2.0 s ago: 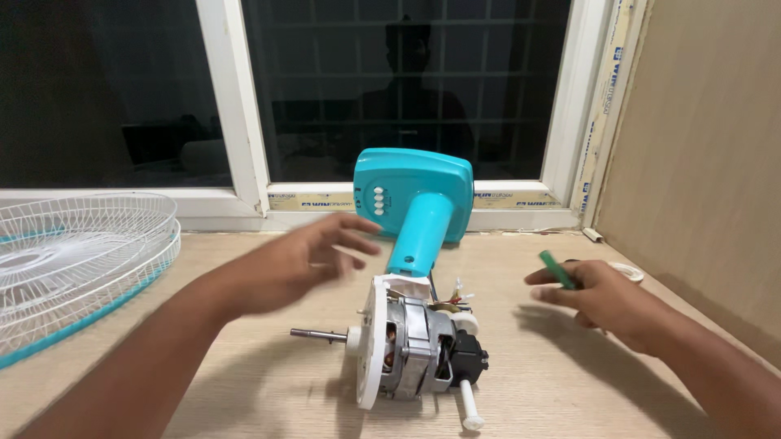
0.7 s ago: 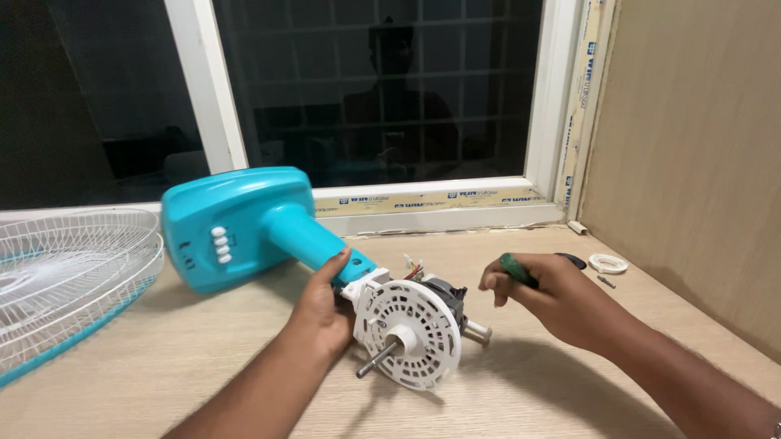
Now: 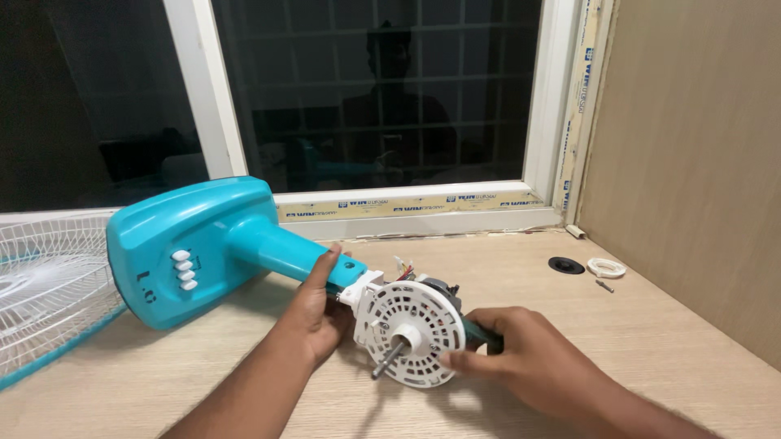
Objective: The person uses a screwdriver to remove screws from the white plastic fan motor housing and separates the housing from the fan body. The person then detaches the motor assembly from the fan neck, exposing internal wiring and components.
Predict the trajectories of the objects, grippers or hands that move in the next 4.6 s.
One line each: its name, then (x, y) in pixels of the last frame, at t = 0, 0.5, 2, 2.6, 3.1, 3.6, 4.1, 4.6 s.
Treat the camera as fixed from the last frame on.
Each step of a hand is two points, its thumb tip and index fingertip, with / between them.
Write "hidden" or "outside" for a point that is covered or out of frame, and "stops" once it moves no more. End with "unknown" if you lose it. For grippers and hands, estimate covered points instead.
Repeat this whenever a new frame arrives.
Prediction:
teal fan body with exposed motor: (305, 260) (332, 250) (314, 265) (312, 274) (304, 281) (327, 294) (350, 301) (328, 302)
green-handled screwdriver: (486, 337) (547, 292) (497, 244) (519, 243) (467, 287) (506, 262) (528, 265) (524, 274)
left hand: (335, 249)/(348, 259) (347, 256)/(369, 252) (354, 248)/(325, 250) (351, 255)/(322, 263) (342, 260)/(318, 271) (362, 274)/(363, 290) (429, 313)/(423, 326) (453, 294)/(431, 258)
right hand: (448, 358)/(459, 354) (520, 252)/(509, 274) (482, 241)/(483, 266) (493, 260)/(494, 255) (425, 312)/(465, 283) (476, 281)/(476, 248) (498, 282)/(511, 272) (502, 292)/(502, 277)

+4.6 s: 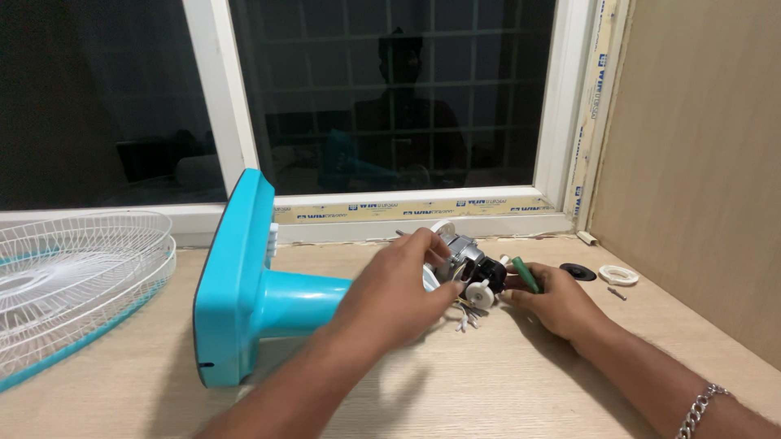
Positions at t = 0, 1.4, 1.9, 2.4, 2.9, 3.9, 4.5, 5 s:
teal fan body with exposed motor: (336, 301) (315, 263) (323, 245) (316, 244) (314, 248) (313, 287) (318, 279) (317, 280)
green-handled screwdriver: (530, 279) (503, 288) (459, 329) (454, 303) (448, 308) (495, 277) (502, 271) (507, 276)
left hand: (461, 296)/(440, 260) (458, 328)/(409, 261) (397, 345)/(404, 260) (403, 338)/(396, 270) (403, 355)/(403, 295) (468, 368)/(434, 270) (438, 374)/(453, 281) (457, 360)/(435, 274)
right hand: (508, 296)/(508, 282) (485, 294)/(482, 300) (440, 340)/(431, 338) (432, 308)/(423, 306) (426, 323)/(424, 321) (471, 288)/(466, 280) (484, 275)/(478, 270) (486, 274)/(478, 275)

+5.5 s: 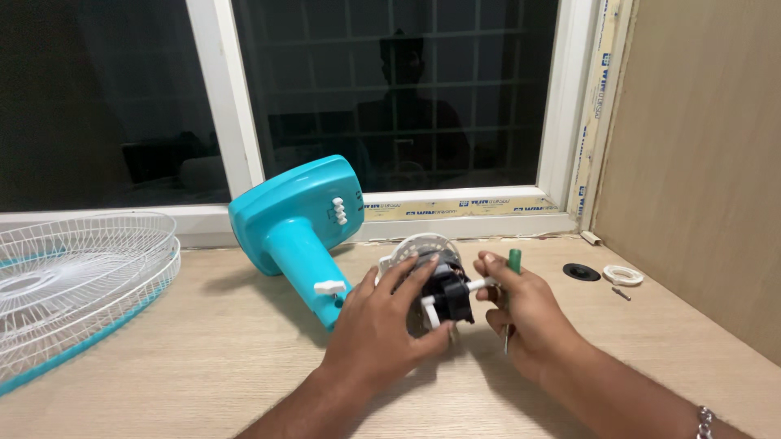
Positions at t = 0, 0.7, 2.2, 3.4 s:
green-handled screwdriver: (511, 293) (535, 252) (446, 226) (434, 214)
left hand: (451, 332)/(433, 256) (452, 326)/(426, 254) (444, 309)/(427, 259) (445, 301)/(421, 259)
right hand: (491, 258)/(478, 261) (495, 238)/(491, 248) (448, 262)/(439, 254) (440, 247)/(439, 240)

